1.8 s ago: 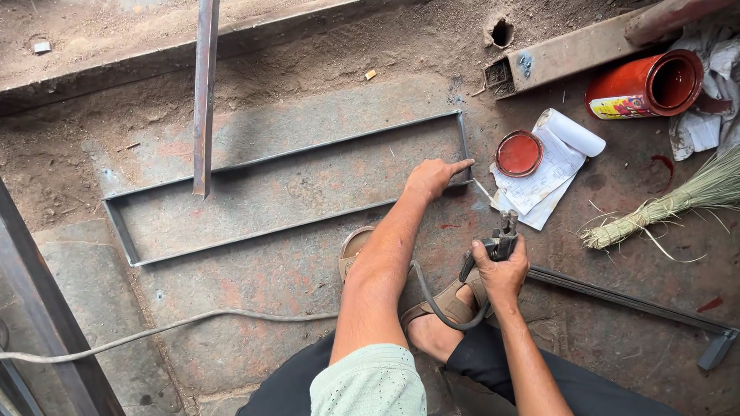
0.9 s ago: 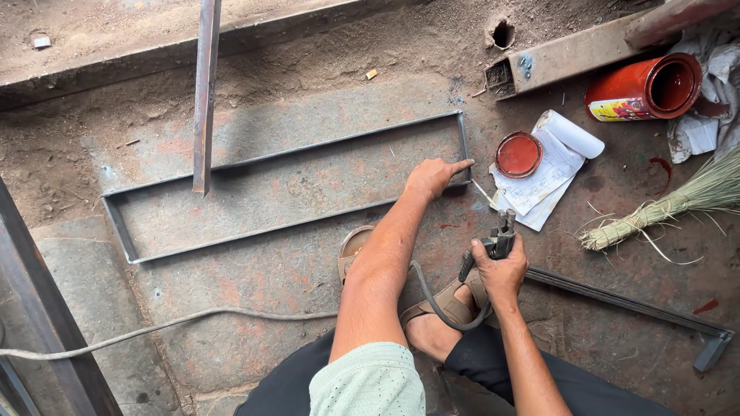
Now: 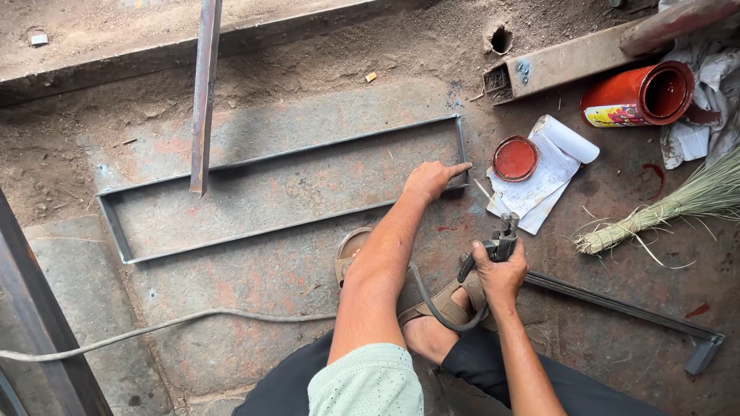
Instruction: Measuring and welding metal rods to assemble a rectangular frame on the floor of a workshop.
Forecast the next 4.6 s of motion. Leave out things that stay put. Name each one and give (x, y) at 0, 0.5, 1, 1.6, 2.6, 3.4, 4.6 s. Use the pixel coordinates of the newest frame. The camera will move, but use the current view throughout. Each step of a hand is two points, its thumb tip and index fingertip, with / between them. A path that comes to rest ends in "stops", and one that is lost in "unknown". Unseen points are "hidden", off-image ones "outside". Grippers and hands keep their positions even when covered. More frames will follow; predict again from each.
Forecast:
welding electrode holder: (503, 244) (499, 239) (500, 238) (494, 234) (477, 210) (473, 201) (472, 204)
left hand: (439, 178)/(471, 162) (439, 174)/(471, 161) (438, 172)/(472, 157) (438, 167)/(472, 151) (430, 149)/(470, 127) (427, 153)/(469, 125) (424, 158)/(467, 130)
right hand: (471, 243)/(494, 239) (471, 241)/(494, 239) (471, 239)/(494, 236) (465, 233)/(488, 231) (451, 213)/(477, 204) (449, 205)/(468, 193) (448, 208)/(468, 195)

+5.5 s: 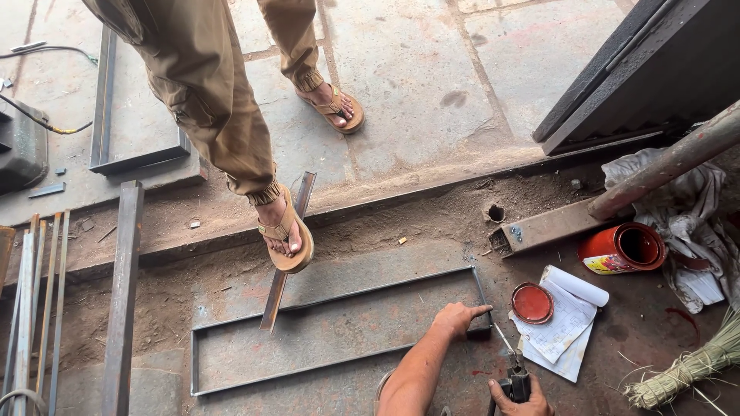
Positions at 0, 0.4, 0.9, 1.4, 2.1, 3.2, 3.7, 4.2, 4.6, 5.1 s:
welding electrode holder: (518, 382) outside outside outside outside outside (564, 414) (568, 405) (565, 397) (556, 385)
small dark welding glass: (479, 326) (492, 354) (495, 356) (495, 356) (495, 357) hidden hidden hidden hidden hidden
left hand: (461, 336)/(492, 306) (474, 351)/(505, 329) (475, 361)/(507, 336) (476, 362)/(508, 336) (477, 364)/(508, 336) (492, 355)/(493, 357) (496, 363)/(510, 338) (473, 358)/(475, 346) (468, 355)/(466, 354) (365, 318)/(364, 310)
right hand: (492, 385)/(513, 378) (507, 413)/(535, 411) outside outside outside (510, 414)/(534, 411) (529, 410)/(559, 413) (536, 399)/(561, 403) (534, 395)/(559, 397) (522, 392)/(550, 381)

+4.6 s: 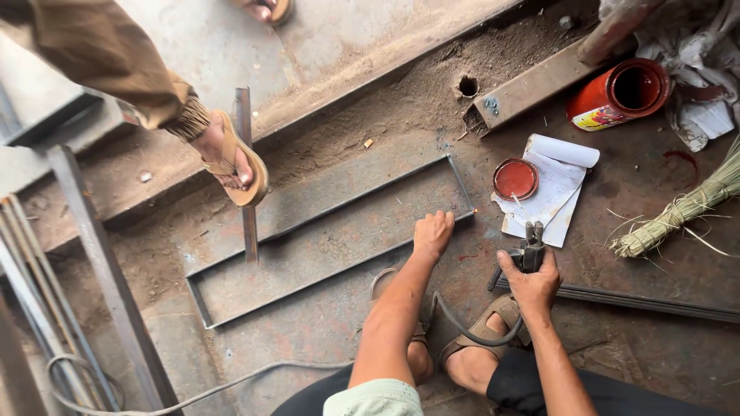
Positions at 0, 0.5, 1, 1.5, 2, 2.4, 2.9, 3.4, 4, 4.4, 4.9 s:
welding electrode holder: (532, 252) (514, 250) (308, 323) (227, 372) (218, 301) (222, 297) (209, 305) (213, 314) (207, 320) (209, 315) (219, 303)
left hand: (446, 226)/(445, 225) (326, 221)/(325, 213) outside outside (205, 319)/(194, 313) (204, 307)/(198, 302) (210, 309)/(207, 309) (209, 311)/(209, 307) (216, 304)/(199, 295) (211, 304)/(196, 297) (219, 302)/(208, 294)
right hand: (502, 256)/(527, 252) (478, 264)/(509, 247) (275, 357)/(301, 321) (211, 407)/(231, 371) (216, 329)/(229, 307) (222, 322)/(229, 303) (208, 326)/(218, 307) (213, 335)/(220, 317) (211, 342)/(212, 320) (211, 333)/(210, 314) (221, 321)/(219, 303)

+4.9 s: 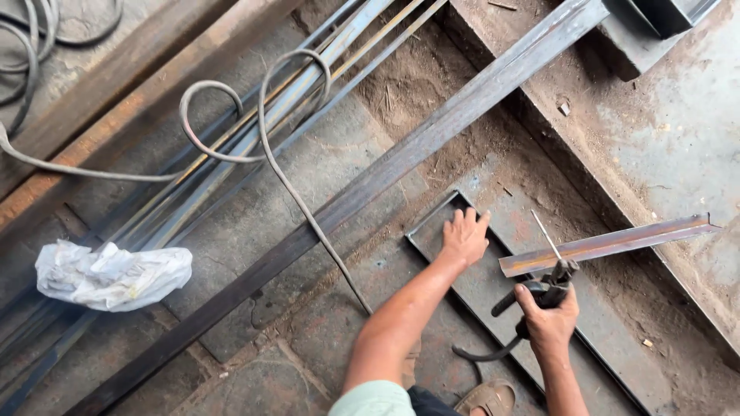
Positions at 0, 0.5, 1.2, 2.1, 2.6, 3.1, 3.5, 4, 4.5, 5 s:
welding electrode holder: (553, 290) (504, 226) (503, 232) (506, 252) (518, 252) (498, 242) (509, 239) (496, 241) (494, 234) (495, 234)
left hand: (480, 228)/(482, 208) (432, 199)/(431, 201) (432, 196)/(448, 180) (438, 192)/(456, 180) (447, 200)/(446, 180) (451, 198)/(445, 182) (442, 193)/(460, 174) (449, 198)/(444, 177) (453, 197)/(443, 185) (453, 197)/(444, 185)
right hand: (518, 285)/(540, 280) (476, 226)/(495, 220) (477, 234)/(496, 225) (494, 245)/(508, 230) (494, 251)/(513, 233) (470, 247)/(490, 243) (480, 242)/(499, 236) (468, 246)/(488, 241) stops

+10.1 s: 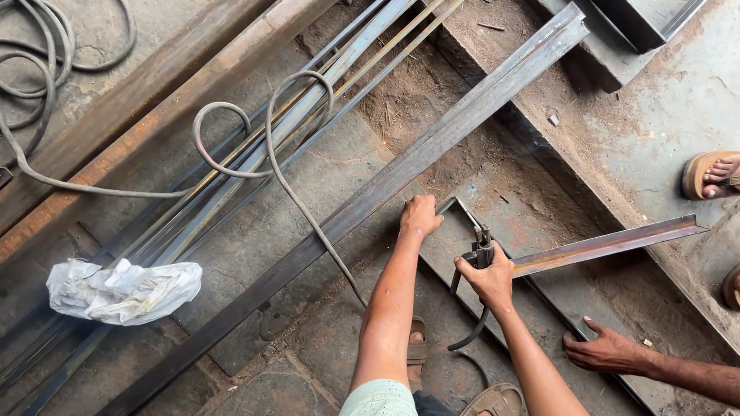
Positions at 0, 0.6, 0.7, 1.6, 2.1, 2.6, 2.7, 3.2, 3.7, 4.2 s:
welding electrode holder: (482, 252) (484, 248) (485, 249) (476, 250) (514, 266) (532, 306) (537, 314) outside outside outside
small dark welding glass: hidden hidden hidden hidden hidden hidden hidden (456, 401) outside outside
left hand: (442, 219)/(431, 207) (440, 215)/(430, 205) (438, 213)/(429, 203) (418, 201)/(414, 190) (441, 219)/(431, 207) (444, 219)/(434, 210) (441, 217)/(431, 208) (483, 412)/(484, 379) unknown
right hand: (459, 258)/(477, 259) (460, 255)/(477, 255) (461, 256)/(476, 252) (453, 256)/(470, 241) (484, 268)/(500, 267) (501, 310)/(517, 304) (508, 323)/(522, 313) outside outside outside

